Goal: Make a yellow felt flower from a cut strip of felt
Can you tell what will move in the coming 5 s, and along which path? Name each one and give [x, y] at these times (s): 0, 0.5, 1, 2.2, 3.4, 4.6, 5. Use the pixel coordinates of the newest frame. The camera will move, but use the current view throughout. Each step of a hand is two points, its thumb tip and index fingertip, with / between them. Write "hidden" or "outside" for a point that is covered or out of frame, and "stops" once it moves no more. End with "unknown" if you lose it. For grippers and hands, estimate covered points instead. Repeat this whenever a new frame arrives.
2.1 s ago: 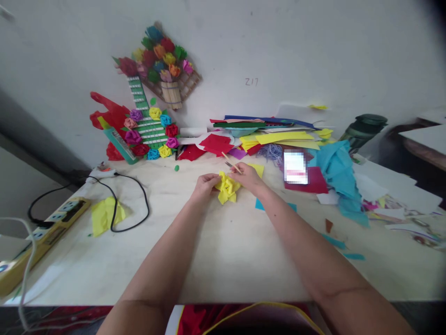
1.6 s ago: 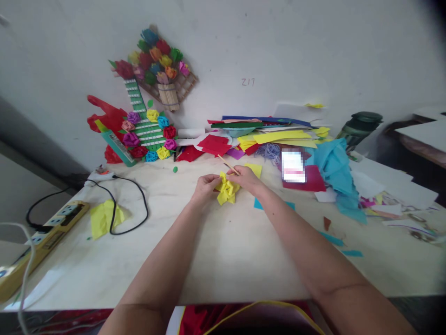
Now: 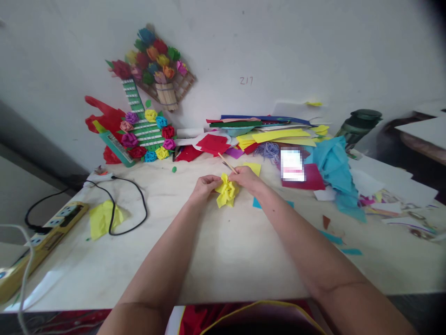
thin wooden stick: [229, 166] [229, 166] [228, 167] [230, 172] [229, 173] [223, 174] [225, 175]

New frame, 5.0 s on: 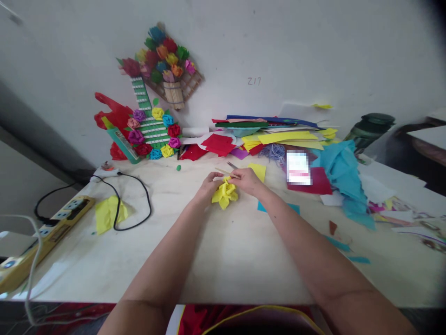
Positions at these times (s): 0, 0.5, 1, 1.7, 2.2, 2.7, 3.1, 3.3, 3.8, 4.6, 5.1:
left hand: [225, 183]/[224, 177] [227, 181]/[227, 184] stops
right hand: [229, 181]/[231, 181] [230, 179]/[229, 179] [229, 180]/[230, 182] [233, 167]/[229, 176] [232, 177]/[227, 177] [233, 181]/[227, 179] stops

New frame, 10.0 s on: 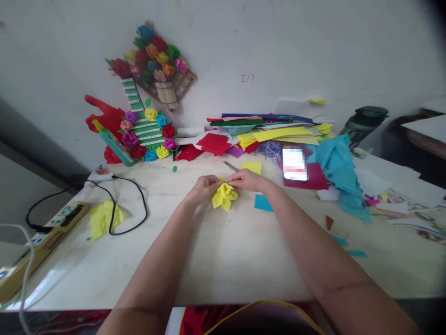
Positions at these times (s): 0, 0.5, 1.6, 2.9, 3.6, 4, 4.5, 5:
yellow felt flower: [224, 195] [224, 193] [223, 191] [222, 193] [221, 192] [220, 192] [220, 189] [220, 186]
thin wooden stick: [229, 181] [230, 181] [232, 181] [235, 182] [239, 180] stops
left hand: [223, 184]/[222, 187] [220, 181]/[219, 188] [219, 182]/[219, 186] [219, 184]/[218, 186] [217, 184]/[216, 186] [216, 185]/[216, 186] [217, 179]/[217, 180] [221, 184]/[218, 175]
right hand: [230, 184]/[224, 185] [229, 182]/[223, 181] [231, 181]/[221, 180] [228, 183]/[222, 181] [229, 182]/[219, 180] [228, 183]/[218, 182] [229, 179]/[220, 177] [228, 178]/[221, 174]

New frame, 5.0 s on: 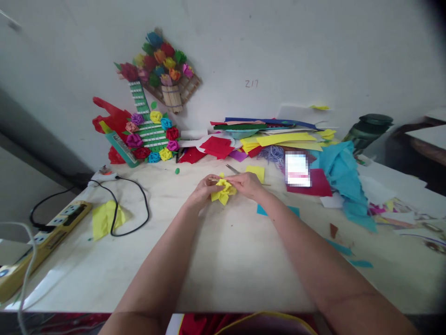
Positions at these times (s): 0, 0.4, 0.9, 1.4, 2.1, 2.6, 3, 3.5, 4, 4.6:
left hand: [224, 187]/[221, 179] [222, 184]/[220, 178] [219, 178]/[220, 180] [220, 179]/[224, 184] [220, 179]/[224, 182] [221, 179]/[224, 185] [220, 179]/[226, 185] [221, 179]/[225, 185] [219, 178]/[224, 184] [212, 174]/[217, 181]
right hand: [231, 182]/[224, 178] [231, 181]/[224, 177] [232, 182]/[225, 176] [235, 182]/[227, 178] [233, 182]/[225, 180] [235, 182]/[226, 180] [234, 182]/[226, 180] [234, 182]/[226, 181] [234, 181]/[227, 178] [239, 179]/[237, 178]

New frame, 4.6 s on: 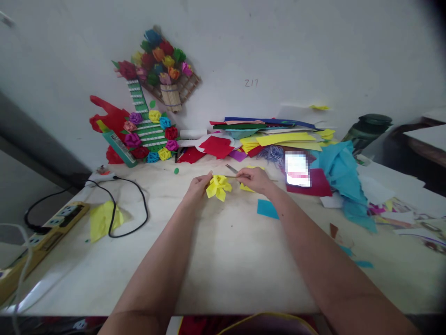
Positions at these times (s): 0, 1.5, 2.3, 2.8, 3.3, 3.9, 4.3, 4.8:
yellow felt flower: [219, 187] [227, 191] [228, 198] [226, 194] [227, 194] [226, 193] [227, 195] [229, 196]
thin wooden stick: [251, 179] [235, 172] [230, 175] [233, 178] [230, 180] stops
left hand: [212, 174]/[218, 181] [220, 177]/[225, 174] [226, 186]/[226, 185] [221, 182]/[221, 183] [221, 182]/[221, 183] [219, 180]/[223, 182] [221, 183]/[223, 184] [224, 183]/[227, 185]
right hand: [239, 179]/[237, 178] [234, 178]/[233, 180] [230, 182]/[234, 187] [234, 179]/[230, 178] [233, 182]/[224, 178] [232, 182]/[224, 178] [233, 184]/[223, 180] [229, 182]/[225, 181]

